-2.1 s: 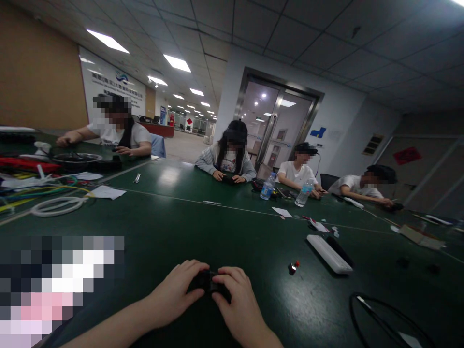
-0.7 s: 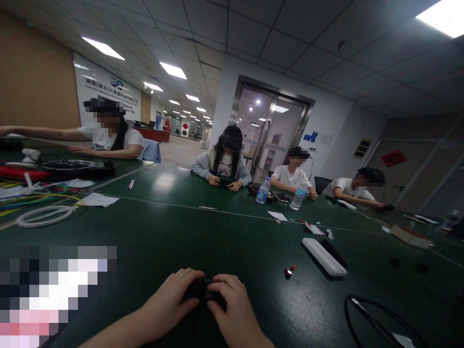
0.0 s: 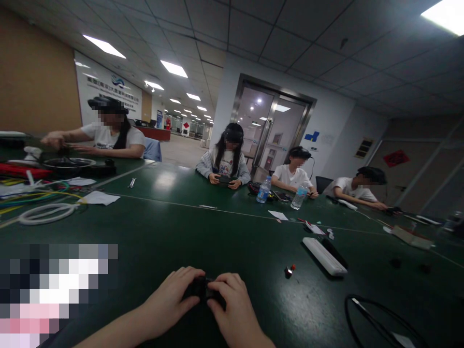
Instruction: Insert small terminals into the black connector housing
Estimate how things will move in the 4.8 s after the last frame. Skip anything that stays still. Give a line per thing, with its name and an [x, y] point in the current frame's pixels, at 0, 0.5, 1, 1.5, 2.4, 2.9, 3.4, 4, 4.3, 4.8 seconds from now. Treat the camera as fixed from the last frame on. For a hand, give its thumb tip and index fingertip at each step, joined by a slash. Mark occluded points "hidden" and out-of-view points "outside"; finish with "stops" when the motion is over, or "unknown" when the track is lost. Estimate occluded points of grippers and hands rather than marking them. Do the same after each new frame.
small gray terminal block: [208, 280] hidden hidden hidden [230, 269] [241, 264] [246, 263] stops
right hand: [214, 304]/[206, 289] [216, 303]/[205, 290] [216, 302]/[205, 291] [220, 295]/[211, 284] [234, 273]/[232, 260] [245, 265]/[241, 260] [250, 263]/[247, 261] stops

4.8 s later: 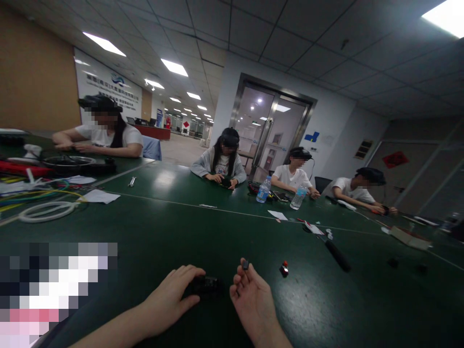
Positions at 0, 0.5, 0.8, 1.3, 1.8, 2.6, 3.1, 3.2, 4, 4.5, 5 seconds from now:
small gray terminal block: [245, 264] [243, 263] [244, 264] [243, 263] [242, 264] [243, 263] [243, 263] [244, 264] [240, 263] [208, 289] hidden
right hand: [249, 263]/[244, 261] [247, 263]/[244, 263] [247, 263]/[243, 263] [246, 263]/[243, 262] [245, 263]/[242, 261] [246, 263]/[243, 261] [247, 263]/[244, 262] [247, 263]/[244, 263] [242, 264]/[243, 260] [212, 297]/[206, 288] [216, 298]/[205, 291]

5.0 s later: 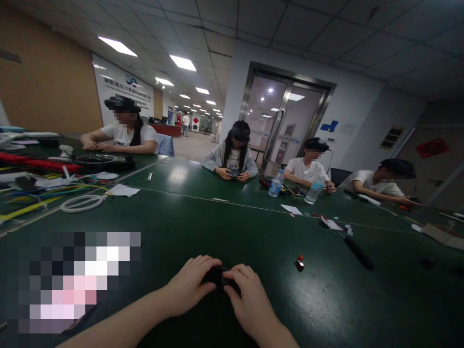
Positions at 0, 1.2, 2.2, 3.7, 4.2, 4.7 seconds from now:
black connector housing: [218, 276] [219, 277] [219, 276] [225, 276] [228, 275] [229, 274]
left hand: [213, 287]/[224, 266] [213, 286]/[223, 266] [213, 286]/[223, 266] [212, 273]/[217, 249] [165, 248]/[161, 230] [167, 241]/[160, 227]
right hand: [232, 287]/[221, 279] [231, 288]/[223, 278] [230, 288]/[222, 277] [229, 289]/[226, 263] [228, 285]/[229, 261] [228, 286]/[229, 260]

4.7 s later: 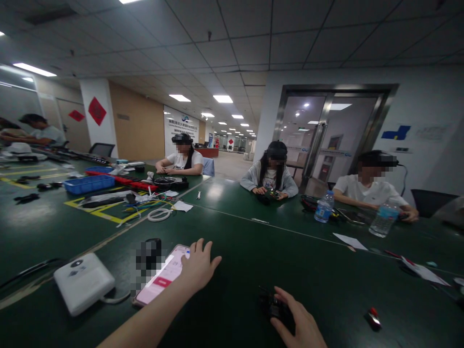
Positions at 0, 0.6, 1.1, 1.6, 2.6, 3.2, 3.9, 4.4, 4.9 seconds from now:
black connector housing: [276, 306] [273, 308] [270, 306] [267, 307] [266, 307] [266, 307] [264, 306] [267, 307] [268, 307]
small gray terminal block: [275, 308] [275, 309] [273, 304] hidden hidden hidden hidden [295, 292] [305, 292]
left hand: [217, 256]/[211, 242] [268, 335]/[270, 282] [262, 316]/[268, 287] [258, 316]/[268, 296] [262, 318]/[272, 300] [260, 319]/[271, 300] [261, 320]/[273, 300] [263, 322]/[272, 299] [262, 319]/[273, 298]
right hand: [277, 320]/[275, 290] [280, 324]/[274, 291] [280, 325]/[274, 305] [277, 326]/[270, 309] [276, 326]/[269, 311] [276, 327]/[268, 313] [280, 323]/[271, 307] [299, 298]/[295, 290] [312, 294]/[304, 285]

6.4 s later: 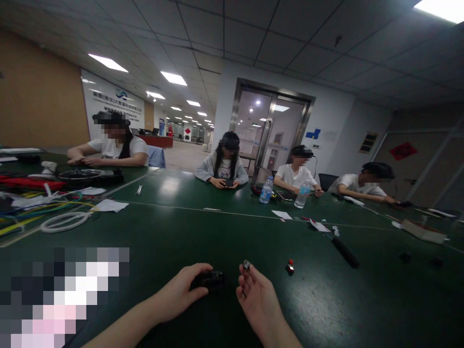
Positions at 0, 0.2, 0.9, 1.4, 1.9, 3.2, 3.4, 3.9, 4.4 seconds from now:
black connector housing: [210, 280] [209, 278] [214, 274] [215, 278] [215, 280] [218, 285] stops
small gray terminal block: [246, 265] [246, 265] [250, 265] [248, 263] [248, 263] [242, 265] [233, 269] [221, 288] [221, 287]
left hand: [204, 293]/[212, 270] [203, 288]/[211, 266] [214, 288]/[215, 265] [213, 295]/[218, 270] [213, 296]/[217, 270] [214, 304]/[221, 276] [214, 304]/[221, 277] [214, 303]/[221, 277] [216, 301]/[222, 278]
right hand: [249, 264]/[246, 265] [249, 264]/[246, 263] [254, 261]/[249, 259] [251, 261]/[248, 263] [251, 262]/[247, 260] [246, 264]/[244, 259] [235, 274]/[235, 264] [225, 297]/[217, 288] [225, 296]/[216, 288]

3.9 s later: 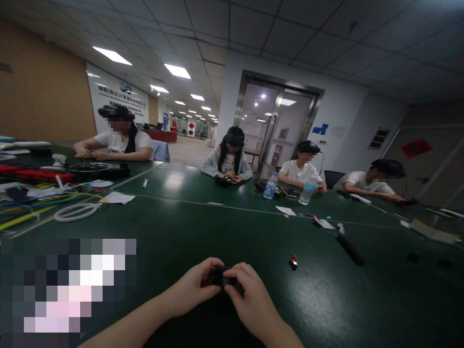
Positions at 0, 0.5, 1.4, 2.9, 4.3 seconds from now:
right hand: [229, 287]/[222, 278] [230, 286]/[221, 278] [231, 293]/[227, 261] [225, 301]/[216, 272] [227, 294]/[217, 283]

